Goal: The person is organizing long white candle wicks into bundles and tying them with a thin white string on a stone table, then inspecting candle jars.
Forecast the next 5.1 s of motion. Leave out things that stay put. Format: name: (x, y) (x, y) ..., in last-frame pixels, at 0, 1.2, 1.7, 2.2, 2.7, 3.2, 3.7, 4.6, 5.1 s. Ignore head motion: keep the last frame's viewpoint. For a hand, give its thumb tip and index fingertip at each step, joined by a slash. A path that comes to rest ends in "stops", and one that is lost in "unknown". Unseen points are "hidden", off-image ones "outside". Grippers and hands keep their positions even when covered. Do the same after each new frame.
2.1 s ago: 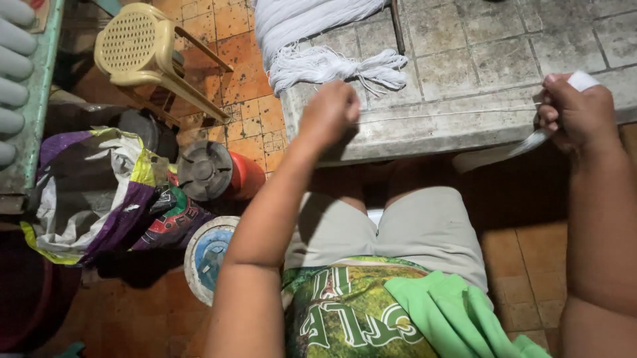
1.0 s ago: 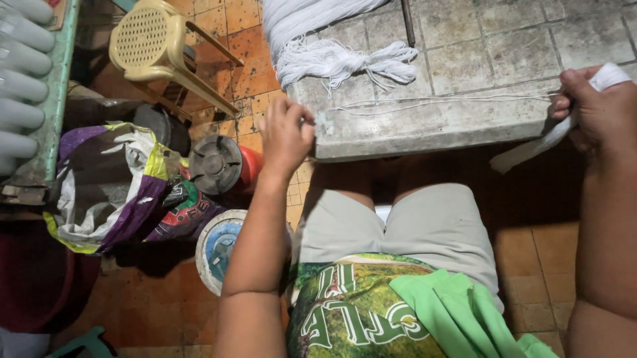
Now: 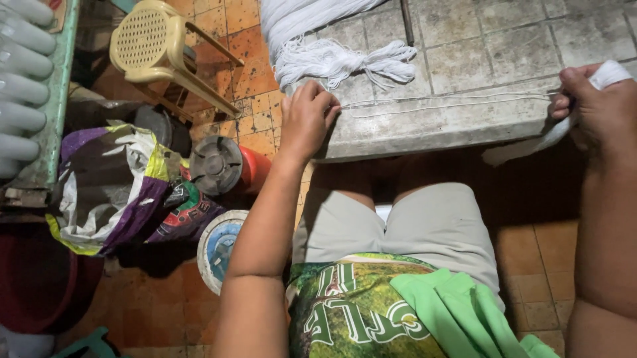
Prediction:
metal rod draped with white wicks: (311, 12) (311, 12) (311, 12) (311, 12) (311, 12) (311, 12) (311, 12) outside outside
folded bunch of white wicks: (561, 127) (469, 135) (417, 161) (456, 128) (466, 127) (415, 172) (418, 177) (563, 142) (546, 153)
thin white string: (443, 100) (408, 130) (410, 130) (412, 130) (416, 122) hidden hidden hidden hidden
left hand: (340, 110)/(333, 108) (404, 131)/(408, 118) (415, 143)/(416, 133) (407, 138)/(406, 131) (411, 127)/(410, 116) (403, 154)/(404, 147) (417, 163)/(410, 154) (412, 3)/outside outside
right hand: (565, 68)/(579, 75) (412, 131)/(424, 92) (399, 139)/(393, 132) (415, 122)/(416, 121) (436, 112)/(433, 125) (388, 201)/(387, 108) (402, 203)/(402, 186) outside (636, 104)/(614, 110)

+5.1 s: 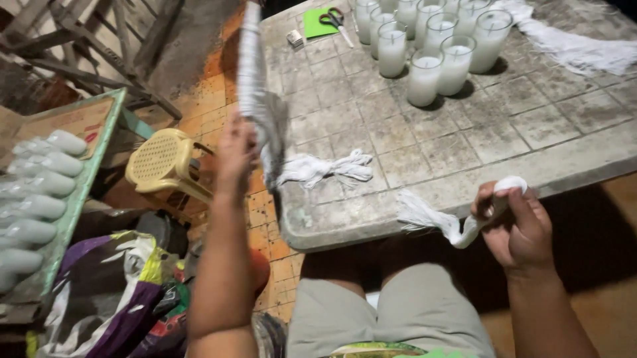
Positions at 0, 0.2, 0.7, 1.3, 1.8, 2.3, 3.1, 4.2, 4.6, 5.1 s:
metal rod draped with white wicks: (259, 94) (198, 103) (248, 228) (348, 253) (332, 246) (334, 260) (342, 260) (356, 244) stops
folded bunch of white wicks: (470, 229) (438, 220) (363, 134) (415, 158) (484, 199) (486, 200) (477, 231) (463, 210) (487, 195) (460, 204)
left hand: (248, 123)/(241, 105) (157, 154)/(141, 125) (94, 305)/(108, 229) (307, 255)/(322, 204) (284, 243)/(294, 213) (290, 245)/(299, 214) (304, 245)/(313, 223) (314, 243)/(326, 220) (301, 245)/(312, 221) (309, 247)/(319, 224)
right hand: (514, 189)/(502, 194) (453, 175)/(436, 181) (399, 97)/(350, 72) (423, 210)/(406, 132) (628, 194)/(508, 144) (599, 195)/(497, 152) (490, 197)/(476, 179) (480, 188)/(468, 179) (508, 178)/(496, 161) (460, 197)/(450, 183)

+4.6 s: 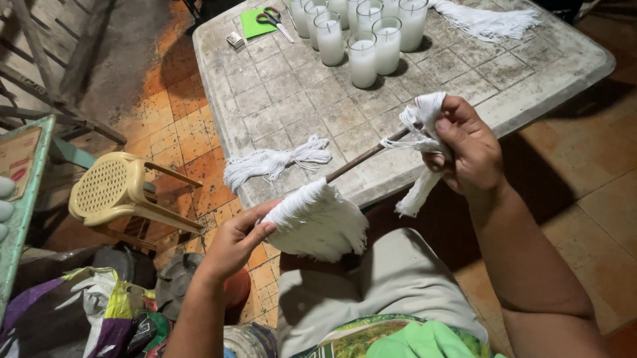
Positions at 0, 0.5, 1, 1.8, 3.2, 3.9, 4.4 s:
metal rod draped with white wicks: (318, 217) (321, 213) (347, 205) (341, 223) (260, 105) (194, 91) (175, 3)
folded bunch of white wicks: (428, 139) (410, 156) (380, 195) hidden hidden hidden hidden
left hand: (273, 225)/(279, 200) (280, 223)/(287, 200) (299, 217)/(306, 190) (324, 225)/(325, 204) (338, 115)/(325, 94) (286, 241)/(306, 235) (223, 58)/(226, 62)
right hand: (442, 120)/(429, 107) (408, 150)/(398, 139) (386, 184)/(377, 155) (335, 217)/(305, 174) (386, 127)/(400, 100) (340, 122)/(341, 107) (304, 98)/(304, 76)

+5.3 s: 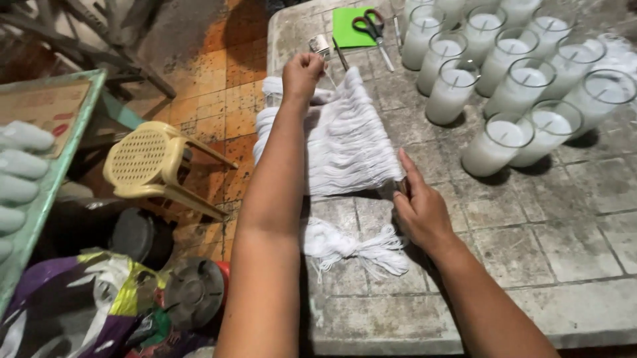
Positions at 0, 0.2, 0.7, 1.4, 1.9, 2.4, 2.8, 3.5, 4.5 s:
metal rod draped with white wicks: (346, 144) (338, 155) (332, 165) (348, 168) (341, 179) (347, 175) (345, 180) (359, 175) (321, 241)
left hand: (322, 61)/(321, 63) (310, 55)/(303, 52) (282, 41)/(277, 35) (329, 77)/(337, 72) (350, 71)/(376, 98) (290, 166)/(285, 156) (246, 161)/(245, 153) (311, 200)/(303, 192) outside
right hand: (399, 193)/(402, 150) (397, 197)/(398, 153) (392, 204)/(386, 161) (394, 202)/(391, 158) (392, 195)/(391, 156) (411, 178)/(416, 148) (422, 175)/(429, 147) (423, 182)/(415, 158) (427, 219)/(446, 202)

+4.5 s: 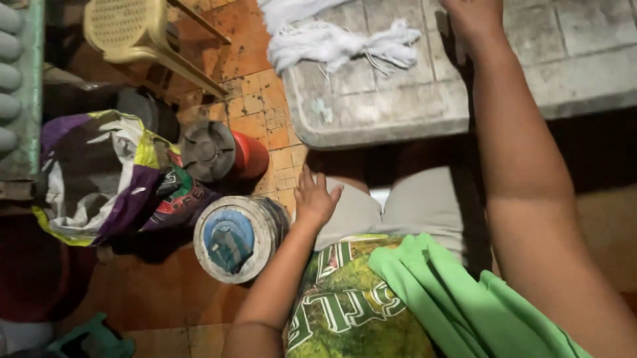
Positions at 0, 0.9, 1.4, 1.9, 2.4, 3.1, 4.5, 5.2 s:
left hand: (340, 187)/(321, 174) (354, 79)/(355, 75) (358, 56)/(352, 48) (364, 58)/(365, 51) (356, 55)/(356, 53) (351, 52)/(349, 55) (331, 37)/(337, 35) (351, 53)/(348, 50)
right hand: (447, 5)/outside (369, 54)/(365, 36) (370, 48)/(366, 30) (371, 46)/(367, 24) (368, 50)/(367, 33) (369, 50)/(368, 36) (358, 58)/(359, 54) (359, 49)/(359, 46)

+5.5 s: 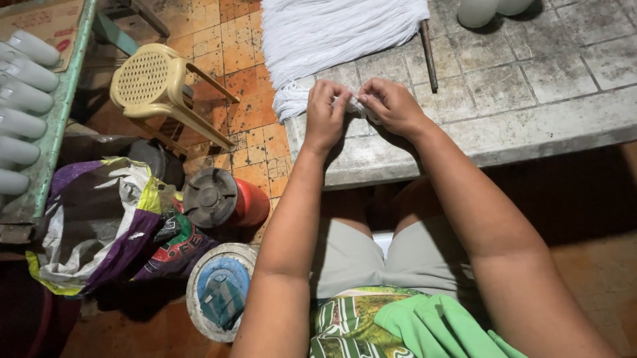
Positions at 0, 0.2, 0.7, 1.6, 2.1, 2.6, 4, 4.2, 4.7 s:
left hand: (350, 94)/(347, 97) (327, 86)/(330, 92) (324, 85)/(326, 85) (343, 88)/(341, 94) (334, 86)/(330, 90) (358, 96)/(351, 97) (346, 89)/(349, 88) (359, 104)/(357, 102) (363, 101)/(356, 101)
right hand: (361, 97)/(360, 97) (362, 97)/(360, 96) (366, 92)/(363, 89) (370, 100)/(364, 96) (362, 96)/(363, 97) (361, 100)/(368, 103) (364, 112)/(362, 87) (365, 105)/(365, 88) (367, 101)/(375, 96)

